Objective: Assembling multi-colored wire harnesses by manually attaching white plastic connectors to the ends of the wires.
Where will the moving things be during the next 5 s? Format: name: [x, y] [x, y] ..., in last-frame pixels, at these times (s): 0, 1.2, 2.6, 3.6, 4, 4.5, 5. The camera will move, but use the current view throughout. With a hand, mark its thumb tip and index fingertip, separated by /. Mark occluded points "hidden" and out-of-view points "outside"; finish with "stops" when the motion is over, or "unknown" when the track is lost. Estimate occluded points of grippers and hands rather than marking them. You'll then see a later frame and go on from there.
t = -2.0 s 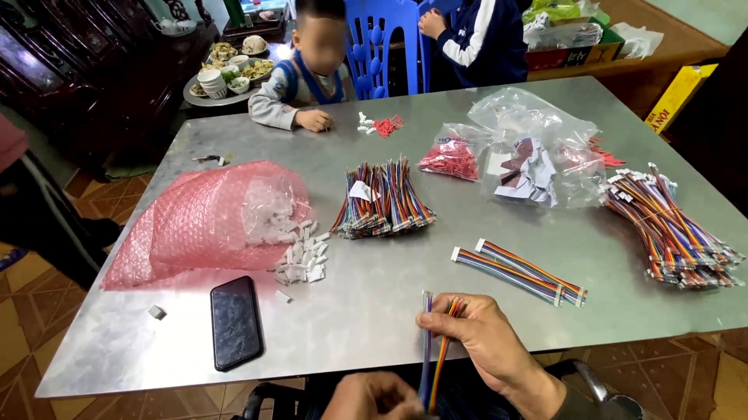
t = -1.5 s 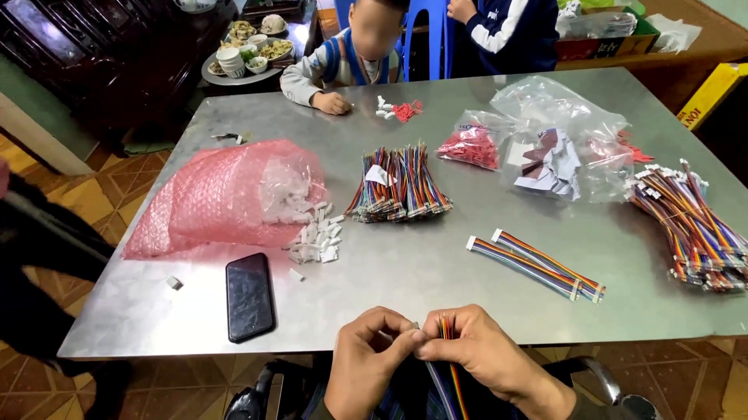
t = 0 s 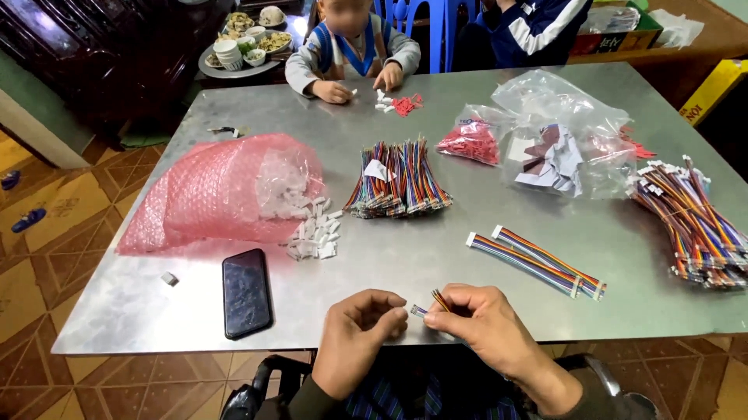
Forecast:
multi-colored ribbon wire harness: [448, 323] [441, 321] [437, 325] [429, 316] [448, 325] [419, 297] [437, 325]
white plastic connector: hidden [411, 311] [412, 311] [410, 302] [435, 260] [411, 233] [433, 263]
left hand: [406, 311]/[406, 309] [408, 311]/[417, 295] [411, 315]/[418, 299] [410, 306]/[411, 320] [464, 366]/[456, 349] [435, 346]/[424, 360] [455, 385]/[447, 388]
right hand: [426, 315]/[441, 330] [423, 316]/[443, 337] [419, 322]/[425, 337] [411, 314]/[410, 330] [438, 276]/[429, 281] [417, 334]/[428, 346] [435, 293]/[443, 302]

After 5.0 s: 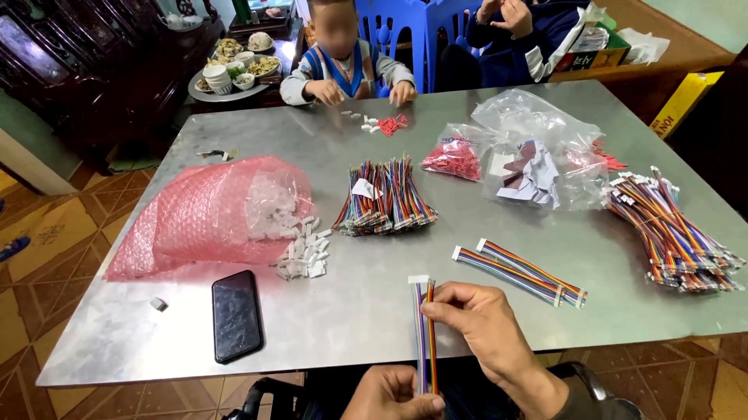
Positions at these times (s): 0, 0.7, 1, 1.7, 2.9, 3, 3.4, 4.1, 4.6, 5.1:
multi-colored ribbon wire harness: [425, 341] [436, 392] [440, 374] [443, 377] [454, 379] [453, 379] [443, 368] [421, 346] [419, 336] hidden
white plastic connector: [418, 279] hidden hidden [393, 327] [402, 329] [401, 329] [399, 325] [404, 328] [395, 320] [465, 268]
left hand: [445, 401]/[438, 404] [409, 340]/[401, 345] [401, 325]/[395, 336] [391, 327]/[397, 317] [403, 334]/[407, 321] [403, 334]/[407, 322] [400, 330]/[402, 321] [401, 332]/[403, 325] [392, 323]/[390, 309] [383, 312]/[387, 303]
right hand: [421, 308]/[430, 317] [407, 357]/[424, 363] [404, 333]/[403, 343] [411, 333]/[418, 345] [416, 335]/[425, 348] [416, 334]/[423, 348] [412, 329]/[415, 348] [409, 331]/[414, 345] [412, 328]/[417, 345] [408, 211]/[418, 220]

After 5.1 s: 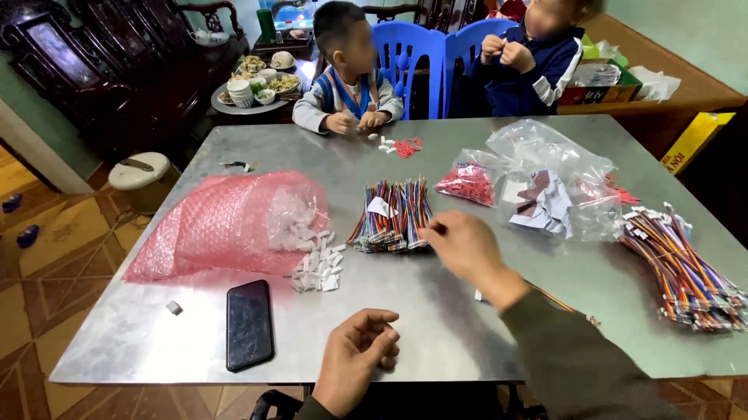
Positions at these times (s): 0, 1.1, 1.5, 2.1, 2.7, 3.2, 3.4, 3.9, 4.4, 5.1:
multi-colored ribbon wire harness: hidden [430, 251] [425, 309] [414, 314] [422, 318] [435, 320] [436, 325] [446, 360] [441, 399] [460, 366]
left hand: [395, 332]/[398, 322] [394, 333]/[398, 331] [424, 364]/[418, 369] [415, 360]/[411, 369] [417, 365]/[415, 371] [422, 374]/[414, 383] [427, 381]/[417, 389] [437, 416]/[428, 418] [419, 350]/[415, 350] [367, 314]/[355, 300]
right hand: [423, 233]/[432, 242] [432, 279]/[430, 267] [413, 350]/[432, 360] [417, 349]/[418, 364] [417, 354]/[414, 353] [409, 357]/[414, 364] [416, 348]/[426, 356] [437, 324]/[443, 324] [409, 362]/[427, 375] [424, 339]/[431, 347]

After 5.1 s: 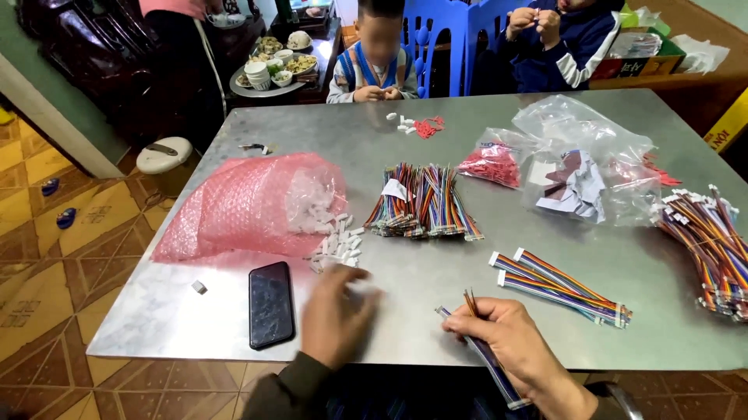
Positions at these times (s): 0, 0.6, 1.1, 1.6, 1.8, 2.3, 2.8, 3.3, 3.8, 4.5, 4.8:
multi-colored ribbon wire harness: [482, 352] [482, 355] [458, 333] [452, 329] [453, 329] [455, 330] [451, 333] [475, 358] [464, 347] [450, 332] [448, 330]
left hand: [386, 298]/[375, 284] [368, 289]/[363, 288] [419, 318]/[424, 309] [424, 321]/[430, 313] [425, 320]/[430, 312] [429, 331]/[434, 317] [428, 330]/[432, 319] [428, 328]/[432, 317] [426, 327]/[430, 317] [423, 327]/[431, 315] [421, 322]/[428, 311]
right hand: [444, 324]/[452, 332] [443, 324]/[451, 337] [441, 330]/[451, 345] [441, 332]/[453, 349] [440, 333]/[449, 349] [445, 342]/[449, 354] [435, 334]/[443, 354] [438, 341]/[449, 351] [439, 343]/[453, 349] [434, 336]/[441, 346] [433, 334]/[433, 343]

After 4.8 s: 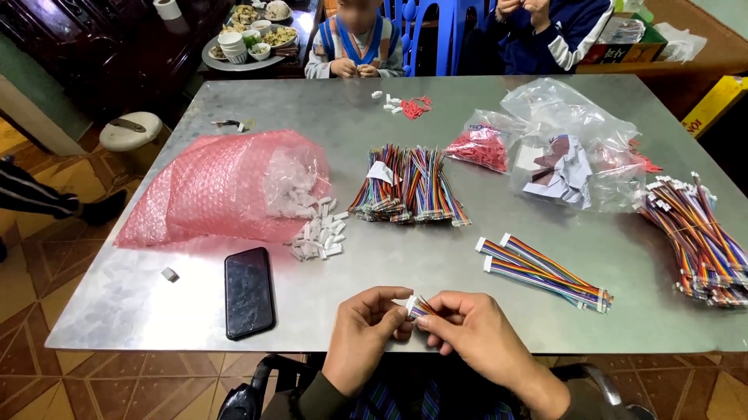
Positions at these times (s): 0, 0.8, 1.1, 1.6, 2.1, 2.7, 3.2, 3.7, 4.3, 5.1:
multi-colored ribbon wire harness: [434, 315] [426, 311] [427, 322] [426, 313] [424, 315] [426, 295] [426, 299] [434, 334] [433, 377] [452, 363]
white plastic connector: [411, 303] [409, 298] [409, 299] [410, 299] [412, 303] [415, 230] [421, 234] [431, 272] hidden hidden
left hand: [407, 307]/[414, 295] [404, 298]/[404, 319] [406, 299]/[402, 320] [405, 297]/[400, 319] [406, 298]/[404, 318] [441, 350]/[433, 359] [434, 354]/[417, 364] [439, 394]/[419, 394] [431, 326]/[418, 329] [419, 314]/[409, 326]
right hand: [419, 318]/[419, 328] [412, 310]/[416, 326] [413, 308]/[418, 325] [414, 309]/[421, 332] [409, 313]/[416, 335] [435, 297]/[422, 304] [423, 325]/[434, 337] [436, 298]/[443, 310] [414, 342]/[447, 351] [421, 321]/[422, 334]

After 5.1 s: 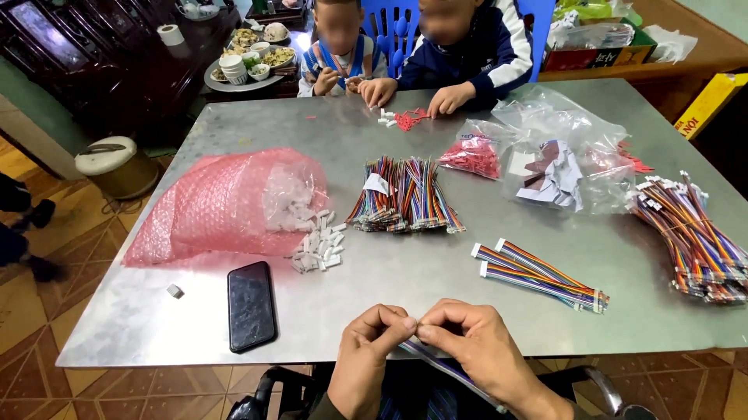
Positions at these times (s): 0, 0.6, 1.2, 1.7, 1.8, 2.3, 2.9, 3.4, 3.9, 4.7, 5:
multi-colored ribbon wire harness: [450, 369] [458, 356] [460, 372] [457, 371] [455, 370] [454, 370] [458, 369] [434, 336] [461, 363] [443, 343] [459, 357]
left hand: [416, 321]/[406, 334] [410, 329]/[416, 319] [405, 319]/[411, 310] [403, 318]/[410, 308] [403, 318]/[409, 308] [406, 320]/[412, 310] stops
right hand: [418, 328]/[419, 341] [432, 314]/[432, 327] [423, 323]/[418, 333] [422, 321]/[420, 331] [422, 322]/[420, 330] [422, 322]/[420, 331] [430, 323]/[429, 339] [428, 326]/[429, 338] [427, 323]/[429, 337] [426, 320]/[422, 332] [425, 322]/[426, 338]

